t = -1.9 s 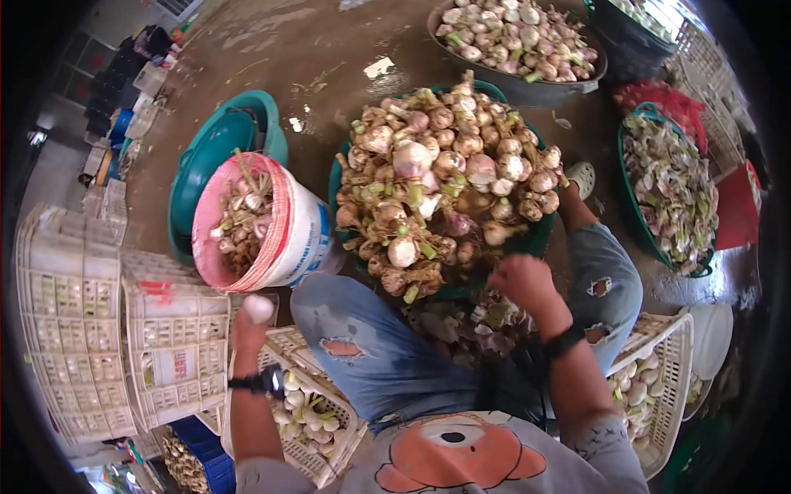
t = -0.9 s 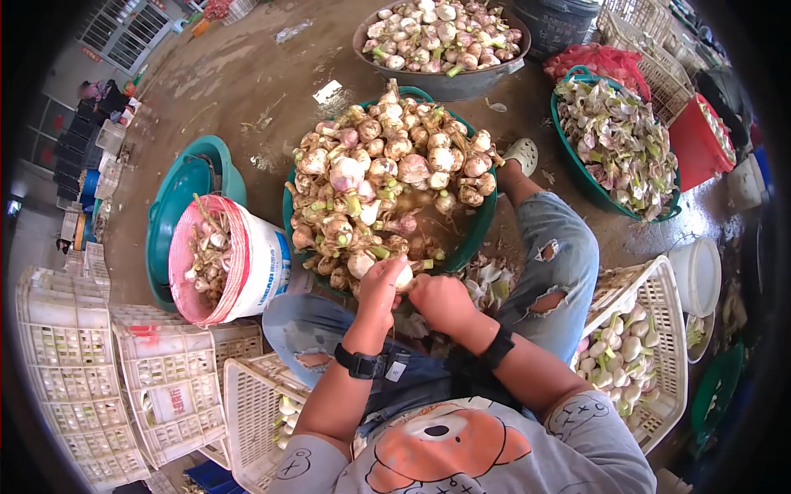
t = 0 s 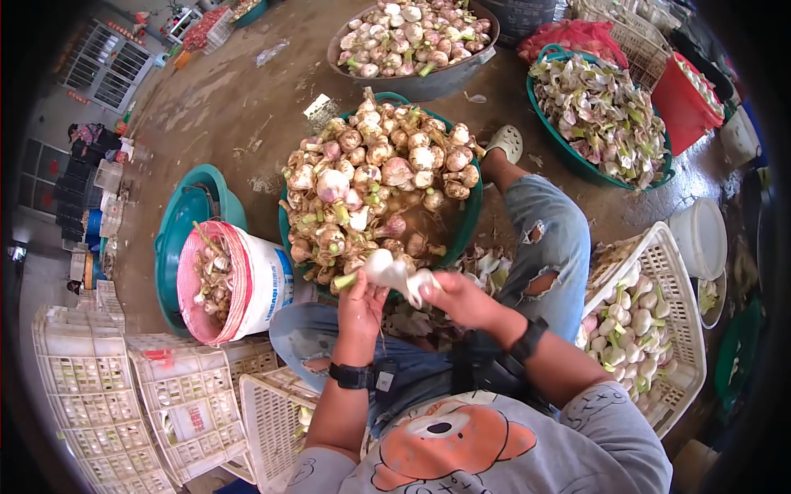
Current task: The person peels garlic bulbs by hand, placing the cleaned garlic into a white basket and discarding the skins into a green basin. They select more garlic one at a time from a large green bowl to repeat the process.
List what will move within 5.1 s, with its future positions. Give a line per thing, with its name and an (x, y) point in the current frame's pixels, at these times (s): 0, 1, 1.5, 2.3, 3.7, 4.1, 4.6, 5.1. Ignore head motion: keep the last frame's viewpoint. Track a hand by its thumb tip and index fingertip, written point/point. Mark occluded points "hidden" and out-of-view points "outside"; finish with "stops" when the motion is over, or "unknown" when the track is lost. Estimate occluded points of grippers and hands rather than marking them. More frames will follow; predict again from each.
garlic bulb: hidden hidden (396, 258) (402, 276) (348, 280) (242, 409) hidden hidden
left hand: (356, 268)/(371, 264) (202, 389)/(213, 389) (382, 240)/(388, 242) (413, 286)/(410, 263) (327, 280)/(344, 278) (241, 388)/(247, 385) (325, 293)/(346, 294) (371, 271)/(385, 279)
right hand: (426, 283)/(413, 285) (419, 249)/(422, 249) (413, 277)/(422, 279) (415, 272)/(420, 265) (383, 304)/(393, 293) (458, 276)/(453, 270) (442, 236)/(444, 231) (432, 241)/(435, 224)

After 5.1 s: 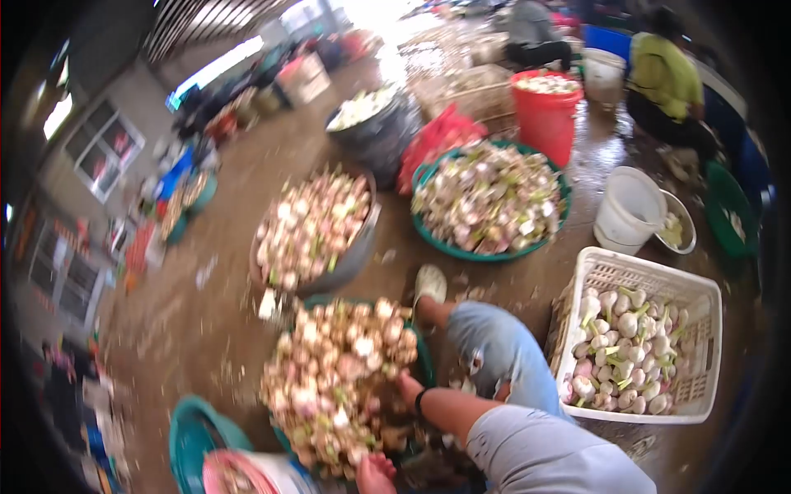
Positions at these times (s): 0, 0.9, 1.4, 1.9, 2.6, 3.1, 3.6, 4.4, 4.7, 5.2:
garlic bulb: hidden (397, 454) (403, 460) (405, 464) (402, 455) (405, 451) (373, 441) hidden hidden hidden
left hand: (362, 457)/(376, 458) (394, 444)/(402, 447) (397, 449)/(404, 450) (402, 453)/(408, 451) (391, 446)/(399, 436) (397, 444)/(405, 443) (361, 448)/(369, 440) (335, 459)/(345, 451) (353, 453)/(358, 447) (372, 447)/(376, 445)
right hand: (408, 402)/(404, 388) (417, 463)/(419, 457) (414, 464)/(420, 457) (420, 470)/(425, 465) (408, 461)/(413, 456) (407, 445)/(405, 440) (407, 456)/(400, 454) (362, 401)/(350, 390) (396, 408)/(393, 400) (402, 459)/(405, 455)

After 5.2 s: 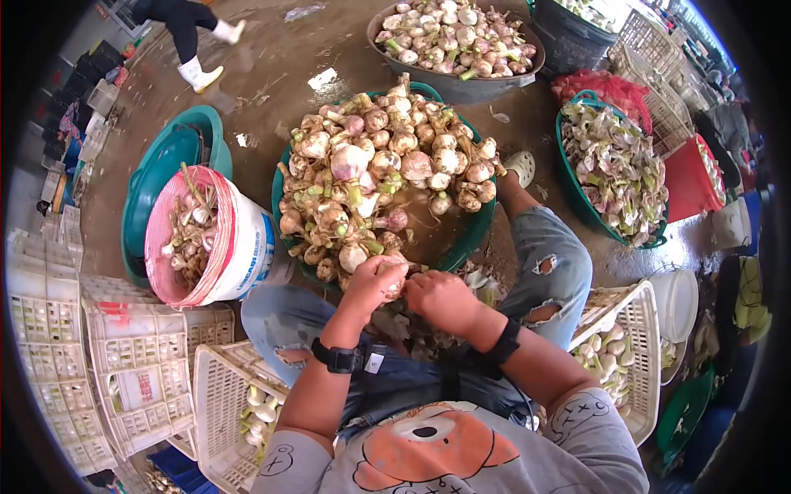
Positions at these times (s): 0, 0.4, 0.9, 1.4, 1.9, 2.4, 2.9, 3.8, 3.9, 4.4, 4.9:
garlic bulb: (392, 280) (403, 279) (415, 273) (379, 260) (401, 268) (375, 264) (402, 283) (418, 280) (412, 283) (375, 266) (368, 279)
left hand: (400, 262)/(400, 263) (403, 262)/(409, 260) (410, 293)/(416, 271) (367, 264)/(361, 260) (403, 285)/(390, 279) (352, 261)/(361, 266) (395, 270)/(407, 266) (412, 307)/(424, 299) (406, 289)/(407, 278) (348, 263)/(359, 264) (353, 271)/(371, 267)
right hand: (415, 298)/(420, 296) (416, 280)/(412, 296) (432, 263)/(417, 267) (422, 288)/(429, 291) (423, 281)/(421, 285) (439, 312)/(452, 310) (419, 302)/(423, 288) (430, 282)/(417, 288) (443, 271)/(428, 274) (448, 334)/(460, 321) (485, 277)/(481, 312)

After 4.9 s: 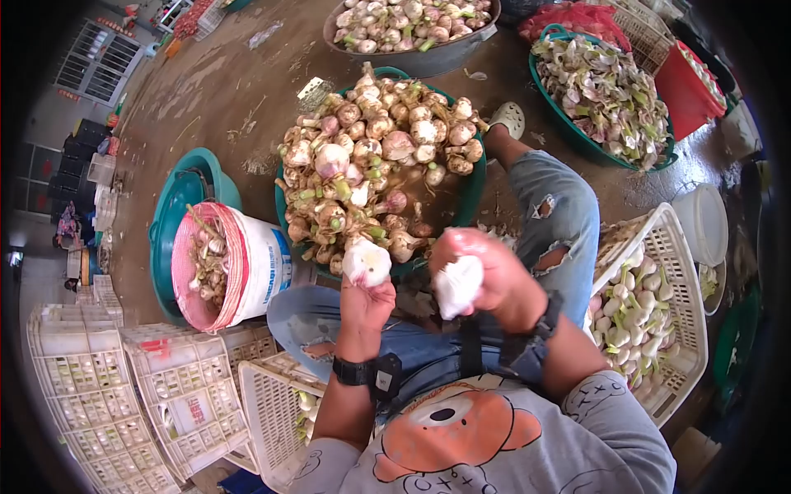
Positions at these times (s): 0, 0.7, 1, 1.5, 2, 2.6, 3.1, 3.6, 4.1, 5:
garlic bulb: (366, 262) (373, 257) (381, 254) (372, 276) hidden hidden hidden hidden hidden hidden
garlic bulb: (403, 245) (403, 245) (403, 245) (403, 245) (395, 244) (391, 269) (391, 264) (394, 264) (399, 279) (366, 265)
left hand: (351, 258)/(366, 250) (349, 256)/(366, 258) (360, 255)/(373, 265) (348, 274)/(359, 275) (293, 327)/(291, 316) (389, 258)/(398, 247) (385, 258)/(398, 240) (387, 261)/(404, 242) (409, 275)/(407, 253) (347, 261)/(346, 274)
right hand: (451, 230)/(457, 266) (438, 293)/(460, 282) (401, 269)/(415, 265) (391, 269)/(409, 271) (400, 247)/(413, 247) (412, 281)/(423, 281) (416, 277)/(413, 283) (413, 282)/(419, 290) (411, 270)/(414, 260) (381, 282)/(385, 248)

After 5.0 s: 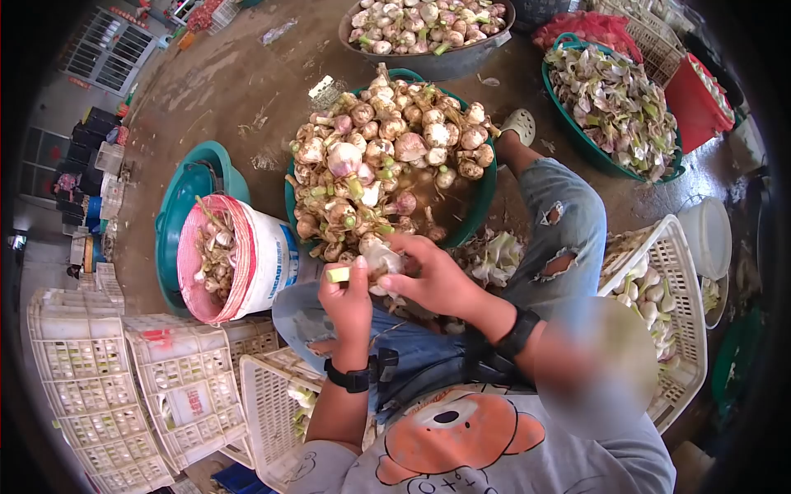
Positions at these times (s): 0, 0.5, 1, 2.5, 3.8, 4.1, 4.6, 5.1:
garlic bulb: hidden hidden hidden (410, 248) (400, 247) (405, 250) (380, 262) hidden
left hand: (358, 259)/(356, 271) (343, 260)/(358, 261) (219, 389)/(233, 393) (386, 235)/(404, 230) (399, 263)/(392, 255) (401, 261)/(393, 257) (360, 254)/(377, 251) (249, 370)/(244, 360)
right hand: (391, 281)/(396, 247) (387, 286)/(400, 276) (425, 221)/(420, 214) (426, 243)/(419, 259) (426, 258)/(432, 258) (432, 258)/(438, 256) (433, 233)/(425, 253) (443, 214)/(444, 212)

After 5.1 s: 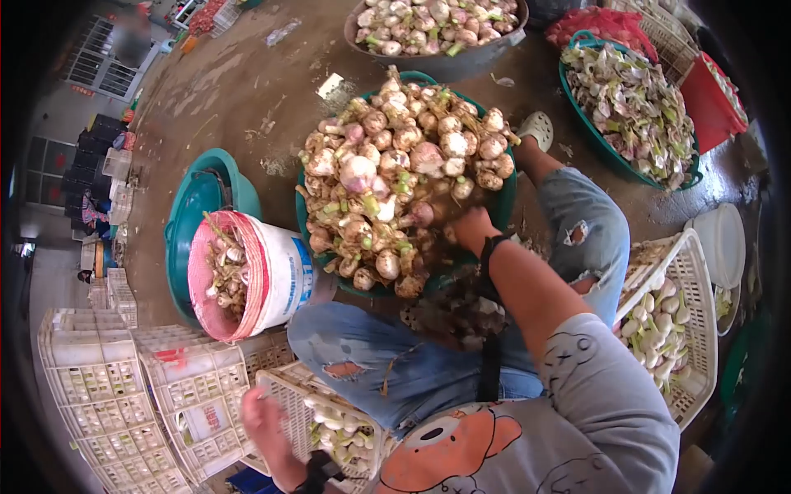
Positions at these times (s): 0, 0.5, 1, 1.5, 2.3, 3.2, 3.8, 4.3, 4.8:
garlic bulb: (452, 232) (421, 273) (423, 290) (422, 283) hidden hidden hidden hidden hidden
garlic bulb: (409, 285) hidden hidden hidden (425, 272) (414, 295) (428, 302) (362, 286) hidden
left hand: (268, 398)/(263, 389) (427, 252)/(427, 253) (427, 269)/(429, 258) (409, 284)/(407, 273) (351, 338)/(336, 321) (410, 288)/(424, 279) (434, 328)/(438, 290) (341, 293)/(359, 288) (279, 396)/(273, 389)
right hand: (461, 227)/(462, 225) (442, 292)/(448, 291) (438, 284)/(441, 291) (447, 278)/(440, 286) (431, 280)/(442, 277) (434, 311)/(442, 310) (443, 279)/(441, 294) (531, 277)/(512, 284) (387, 289)/(407, 284)

